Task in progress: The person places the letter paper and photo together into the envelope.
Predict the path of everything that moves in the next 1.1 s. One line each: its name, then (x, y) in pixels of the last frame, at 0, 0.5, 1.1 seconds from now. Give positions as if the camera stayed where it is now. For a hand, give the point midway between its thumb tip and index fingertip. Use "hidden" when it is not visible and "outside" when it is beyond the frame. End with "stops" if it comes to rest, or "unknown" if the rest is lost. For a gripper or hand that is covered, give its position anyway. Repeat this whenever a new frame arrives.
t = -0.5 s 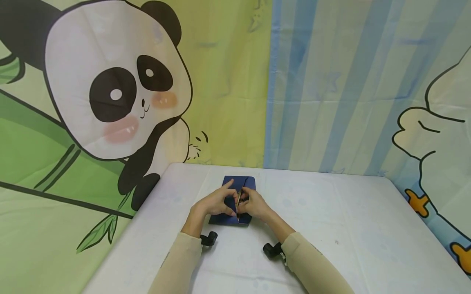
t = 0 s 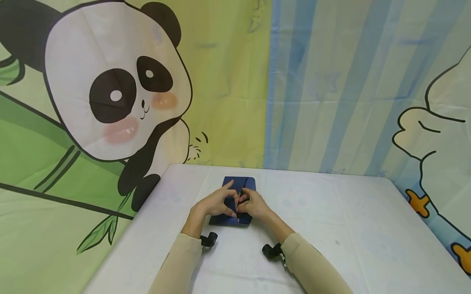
right hand: (237, 199) (241, 196) (259, 191)

